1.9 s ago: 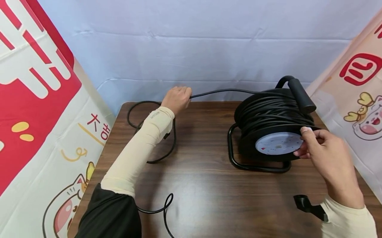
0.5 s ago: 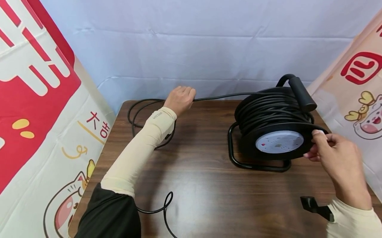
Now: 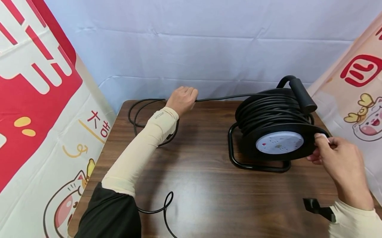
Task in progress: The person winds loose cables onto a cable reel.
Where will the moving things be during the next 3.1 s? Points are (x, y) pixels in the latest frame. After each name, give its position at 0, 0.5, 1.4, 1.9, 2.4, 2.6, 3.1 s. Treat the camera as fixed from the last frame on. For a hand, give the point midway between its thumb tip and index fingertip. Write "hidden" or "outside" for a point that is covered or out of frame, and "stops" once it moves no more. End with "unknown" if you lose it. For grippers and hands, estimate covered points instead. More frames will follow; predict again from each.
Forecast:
right hand: (320, 141) (324, 145) (322, 149) (320, 153) (318, 154) (316, 156) (308, 161)

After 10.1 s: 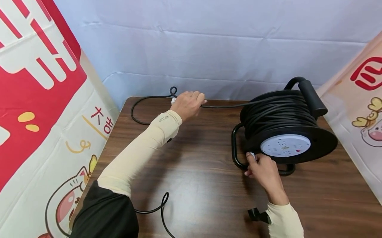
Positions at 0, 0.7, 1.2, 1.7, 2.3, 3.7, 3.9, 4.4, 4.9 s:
black power cable with white plug: (202, 106) (199, 105) (198, 104) (203, 104) (208, 102) (201, 104) stops
right hand: (252, 159) (251, 158) (250, 158) (251, 156) (253, 151) (271, 142) (274, 142) (280, 141) (286, 141)

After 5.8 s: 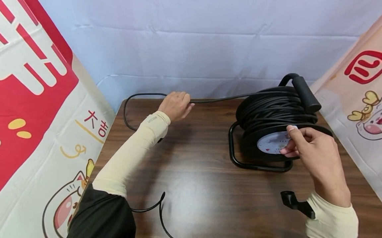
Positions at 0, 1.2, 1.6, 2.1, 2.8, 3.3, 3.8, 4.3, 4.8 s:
black power cable with white plug: (191, 102) (188, 103) (192, 103) (188, 100) (183, 92) (182, 89) (175, 92) (171, 92) (171, 91)
left hand: (194, 103) (191, 105) (194, 105) (190, 102) (185, 94) (184, 92) (177, 93) stops
right hand: (293, 134) (313, 136) (317, 137) (320, 140) (321, 143) (320, 149) (318, 150) (317, 153) (315, 156)

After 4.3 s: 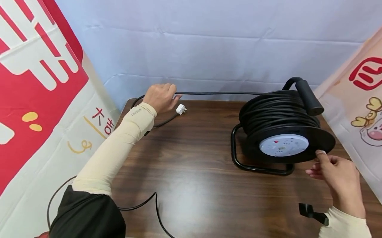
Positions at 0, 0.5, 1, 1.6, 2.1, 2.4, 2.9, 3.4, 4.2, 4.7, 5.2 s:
black power cable with white plug: (177, 93) (177, 91) (180, 90) (180, 90) (176, 91) (174, 92) (175, 94) (171, 93) stops
right hand: (320, 156) (317, 158) (314, 160) (306, 164) (300, 167) (296, 167) (290, 169) (282, 170) (276, 167) (271, 166) (266, 165)

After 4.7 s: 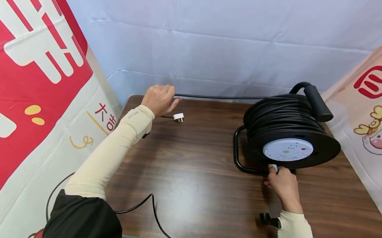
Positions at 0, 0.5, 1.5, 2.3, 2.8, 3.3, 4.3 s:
black power cable with white plug: (175, 95) (178, 94) (182, 95) (185, 95) (187, 95) (189, 95) (190, 95)
left hand: (179, 97) (181, 98) (185, 99) (189, 98) (190, 99) (192, 99) (194, 100)
right hand: (275, 169) (270, 168) (260, 166) (256, 165) (254, 162) (250, 158) (253, 150)

